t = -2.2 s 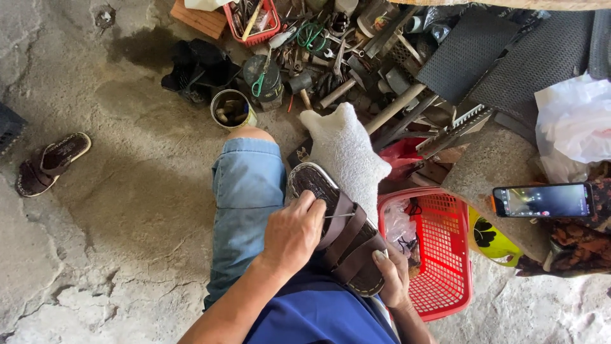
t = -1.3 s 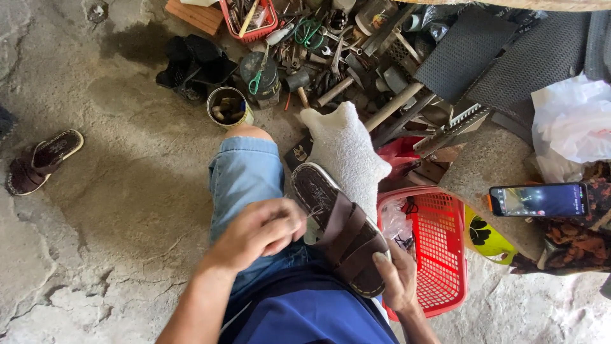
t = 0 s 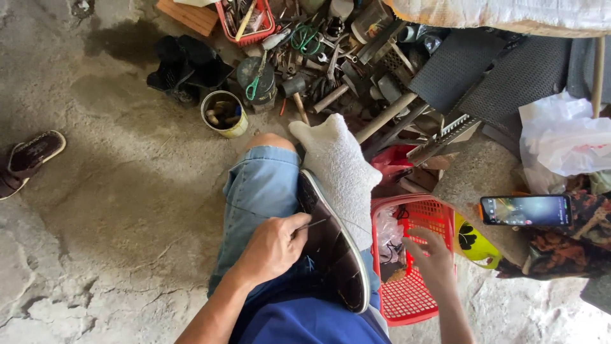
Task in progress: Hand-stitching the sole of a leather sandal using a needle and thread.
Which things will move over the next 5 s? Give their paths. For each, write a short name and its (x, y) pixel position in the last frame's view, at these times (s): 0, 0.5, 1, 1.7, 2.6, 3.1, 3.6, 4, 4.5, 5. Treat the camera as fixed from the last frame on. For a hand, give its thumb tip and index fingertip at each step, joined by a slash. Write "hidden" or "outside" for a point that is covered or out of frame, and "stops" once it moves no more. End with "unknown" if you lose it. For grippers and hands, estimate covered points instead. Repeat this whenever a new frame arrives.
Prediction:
brown leather strap sandal: (335, 241) (335, 241) (335, 241) (332, 246) (341, 241) (346, 239) stops
stitching awl needle: (308, 225) (299, 225) (304, 227) (312, 230) (317, 257) (306, 216) (344, 236) (339, 202) (348, 208) (350, 209)
left hand: (304, 232)/(308, 227) (300, 232)/(309, 225) (303, 237)/(312, 230) (307, 235)/(306, 240) (303, 284)/(314, 254) (293, 237)/(302, 208) (327, 264)/(338, 232) (324, 221)/(332, 199) (333, 218)/(334, 217) (335, 220)/(332, 220)
right hand: (406, 244)/(410, 233) (345, 234)/(335, 225) (359, 265)/(355, 218) (355, 273)/(372, 287) (390, 269)/(361, 252) (400, 265)/(372, 244) (408, 258)/(378, 245) (415, 249)/(382, 236) (412, 247)/(387, 236) (414, 249)/(389, 242)

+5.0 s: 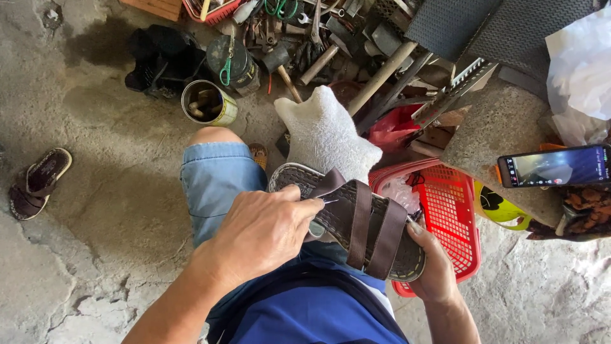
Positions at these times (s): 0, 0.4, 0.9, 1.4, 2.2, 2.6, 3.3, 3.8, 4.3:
brown leather strap sandal: (347, 222) (348, 222) (322, 223) (311, 226) (310, 221) (308, 224) (311, 219) stops
stitching awl needle: (325, 203) (324, 204) (295, 212) hidden hidden hidden hidden hidden hidden
left hand: (307, 217)/(305, 217) (307, 220)/(316, 205) (277, 234)/(291, 211) (272, 232)/(288, 215) (285, 233)/(296, 213) (275, 241)/(289, 223) (287, 237)/(299, 221) (287, 234)/(296, 222) (286, 228)/(299, 216)
right hand: (416, 229)/(389, 222) (413, 232)/(380, 219) (340, 281)/(341, 230) (328, 288)/(320, 217) (331, 281)/(326, 218) (325, 281)/(321, 237) (331, 270)/(319, 214) stops

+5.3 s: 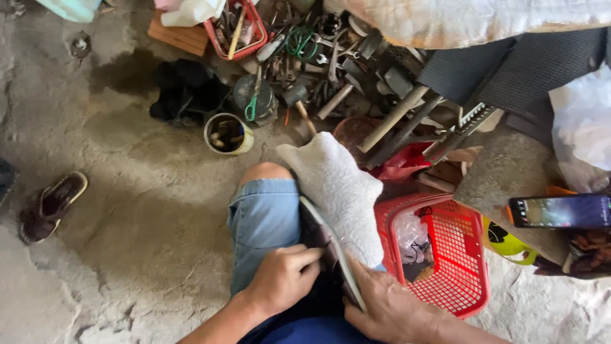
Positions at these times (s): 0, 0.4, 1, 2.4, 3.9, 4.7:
brown leather strap sandal: (332, 252) (315, 274) (313, 276) (321, 275) (324, 266) (323, 279)
stitching awl needle: hidden hidden hidden (286, 260) (266, 263) (269, 277)
left hand: (313, 265)/(320, 261) (284, 266)/(293, 256) (286, 262)/(291, 259) (293, 261)/(285, 256) (278, 258)/(264, 269) (284, 272)/(265, 293)
right hand: (350, 308)/(340, 252) (397, 233)/(399, 228) (369, 284)/(360, 288) (329, 274)/(305, 235) (388, 335)/(371, 327) (290, 249)/(292, 248)

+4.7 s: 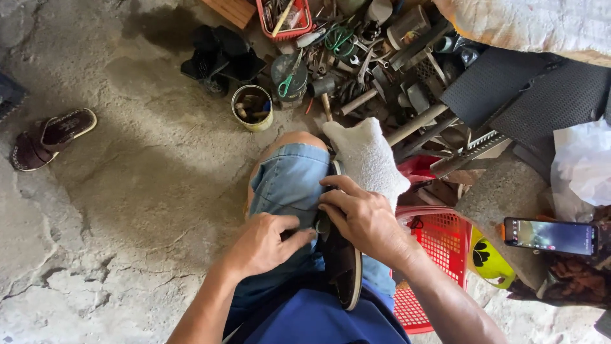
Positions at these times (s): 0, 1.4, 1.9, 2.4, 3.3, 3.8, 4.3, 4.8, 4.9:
brown leather strap sandal: (344, 244) (344, 235) (341, 228) (349, 232) (355, 227) (351, 229) (346, 238) stops
stitching awl needle: (294, 232) (301, 202) (317, 223) (333, 244) (343, 217) (310, 235) (161, 251) (316, 270) (326, 254)
left hand: (310, 230)/(286, 247) (314, 207)/(315, 214) (304, 203)/(313, 195) (322, 237)/(333, 208) (336, 213)/(337, 210) (292, 246)/(296, 252) (183, 246)/(183, 236) (309, 253)/(320, 237) (322, 238)/(328, 223)
right hand: (324, 206)/(325, 206) (341, 210)/(339, 192) (347, 287)/(352, 274) (384, 271)/(381, 289) (394, 262)/(392, 279) (377, 271)/(370, 278) (405, 260)/(403, 269) (392, 244)/(399, 217) (363, 238)/(369, 213)

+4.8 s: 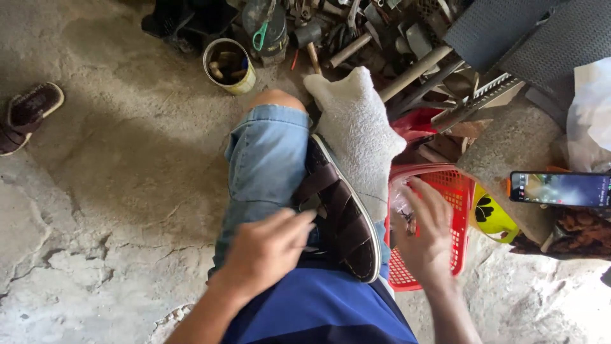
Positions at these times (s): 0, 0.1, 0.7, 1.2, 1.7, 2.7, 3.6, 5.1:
brown leather strap sandal: (344, 209) (343, 210) (343, 211) (342, 215) (330, 200) (333, 217) (335, 221) (342, 199)
stitching awl needle: (308, 248) (319, 230) (322, 233) (327, 228) (285, 214) (368, 207) (367, 208) (329, 201)
left hand: (301, 230)/(311, 213) (315, 213)/(321, 197) (311, 218)/(321, 201) (318, 217)/(330, 203) (293, 217)/(297, 189) (345, 235)/(365, 205) (347, 240)/(366, 208) (309, 210)/(335, 192)
right hand: (392, 215)/(401, 187) (361, 210)/(366, 184) (404, 195)/(400, 210) (396, 249)/(393, 261) (358, 245)/(351, 210) (392, 239)/(368, 226) (395, 244)/(367, 223) (365, 244)/(360, 200)

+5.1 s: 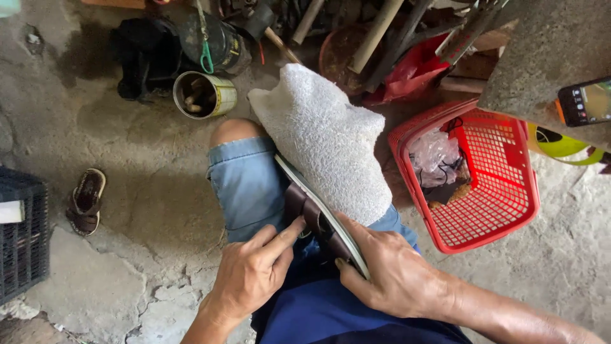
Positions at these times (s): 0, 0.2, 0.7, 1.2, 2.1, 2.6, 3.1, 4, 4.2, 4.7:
brown leather strap sandal: (320, 217) (313, 217) (305, 218) (309, 247) (309, 252) (307, 265) (290, 274) (305, 265) stops
stitching awl needle: (302, 229) (296, 233) (285, 239) (275, 246) (286, 245) (252, 249) (243, 264) (264, 234) (268, 246) (252, 245)
left hand: (284, 245)/(302, 219) (287, 240)/(302, 220) (291, 237)/(301, 219) (277, 250)/(279, 236) (291, 251)/(290, 244) (278, 258)/(248, 265) (250, 255)/(242, 267) (264, 244)/(262, 250) (266, 252)/(265, 261) (261, 242)/(257, 226)
right hand: (346, 268)/(335, 215) (340, 271)/(327, 212) (327, 271)/(322, 209) (396, 190)/(414, 166) (323, 245)/(311, 228) (328, 245)/(321, 228) (326, 266)/(311, 241) (271, 234)/(273, 229) stops

